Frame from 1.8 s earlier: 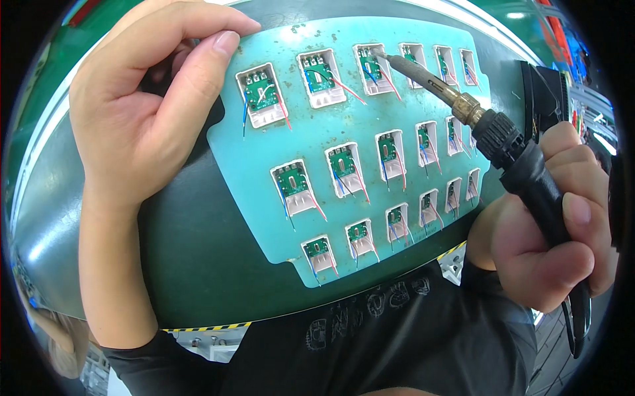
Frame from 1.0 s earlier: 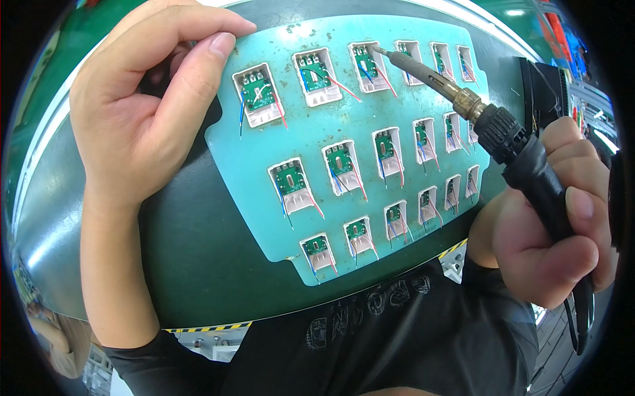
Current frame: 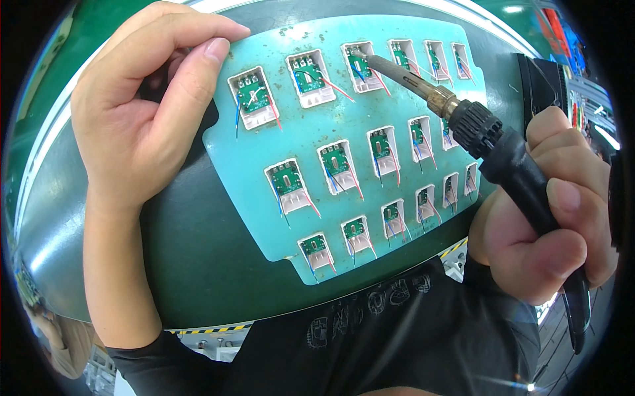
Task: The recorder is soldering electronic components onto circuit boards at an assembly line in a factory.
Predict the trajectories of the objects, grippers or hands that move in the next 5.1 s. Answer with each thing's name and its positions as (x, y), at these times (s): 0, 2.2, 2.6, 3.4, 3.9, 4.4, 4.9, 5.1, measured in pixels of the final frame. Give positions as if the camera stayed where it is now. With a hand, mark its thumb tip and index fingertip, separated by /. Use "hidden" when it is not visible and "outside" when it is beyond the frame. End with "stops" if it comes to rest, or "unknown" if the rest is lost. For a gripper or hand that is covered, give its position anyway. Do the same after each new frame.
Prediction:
black soldering iron: (491, 144) (579, 107) (582, 103) (586, 98) (577, 89) (573, 104) (585, 111) (580, 126)
turquoise circuit board tray: (361, 151) (361, 151) (361, 151) (341, 112) (378, 117) (391, 137) (436, 124) (429, 155)

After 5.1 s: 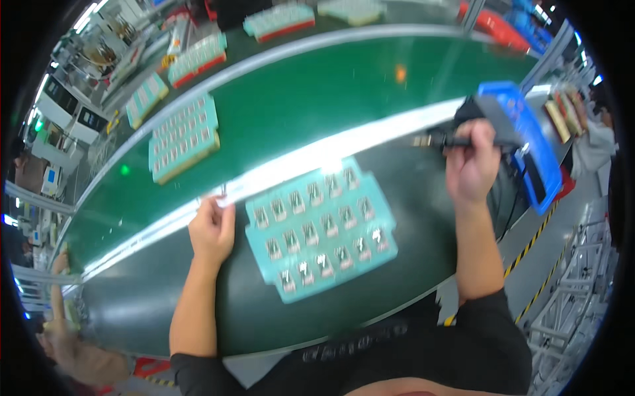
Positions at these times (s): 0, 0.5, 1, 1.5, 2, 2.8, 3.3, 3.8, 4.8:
black soldering iron: (451, 142) (444, 145) (448, 141) (450, 134) hidden hidden hidden hidden (457, 167)
turquoise circuit board tray with stained yellow base: hidden outside outside (167, 90) (168, 215) (211, 275) (157, 275) (166, 268) (166, 268)
left hand: (227, 206)/(222, 198) (229, 209)/(228, 208) (221, 204)/(215, 193) (131, 113)/(158, 105) (119, 229)/(136, 208) (136, 306)/(152, 286) (111, 295)/(123, 286) (101, 274)/(106, 268) (293, 329)/(239, 225)
right hand: (480, 128)/(474, 132) (471, 129)/(462, 137) (479, 126)/(471, 133) (481, 123)/(470, 128) (490, 117)/(478, 124) (484, 110)/(477, 120) (476, 119)/(465, 124) unknown

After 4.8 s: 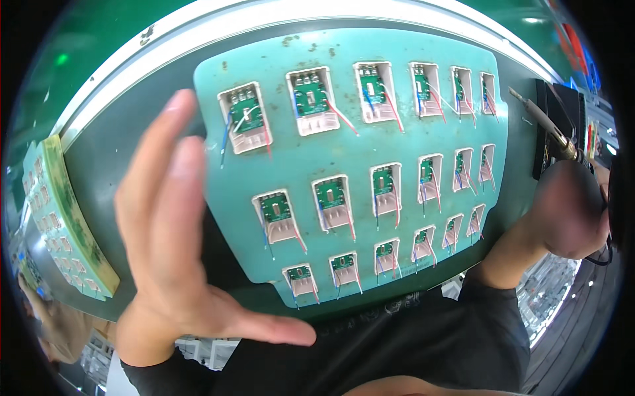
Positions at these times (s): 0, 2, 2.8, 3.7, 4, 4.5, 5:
black soldering iron: (573, 156) (421, 156) (458, 156) (462, 145) (458, 144) (476, 152) (466, 146)
turquoise circuit board tray: (387, 163) (353, 148) (356, 149) (363, 149) (363, 149) hidden hidden
left hand: (302, 325)/(175, 106) (312, 264)/(256, 107) (317, 264)/(251, 100) (322, 260)/(256, 94) (322, 261)/(258, 92) unknown
right hand: (605, 223)/(596, 196) (471, 356)/(528, 234) (526, 346)/(561, 221) (563, 330)/(585, 230) (566, 329)/(588, 236) (569, 335)/(590, 252) (579, 323)/(596, 240)

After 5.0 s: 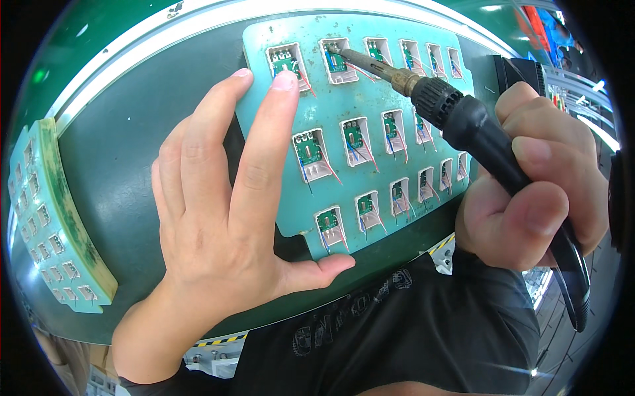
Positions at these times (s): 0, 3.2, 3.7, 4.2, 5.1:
black soldering iron: (456, 115) hidden hidden hidden (445, 73)
turquoise circuit board tray: hidden (377, 126) (372, 123) (369, 126) (364, 131)

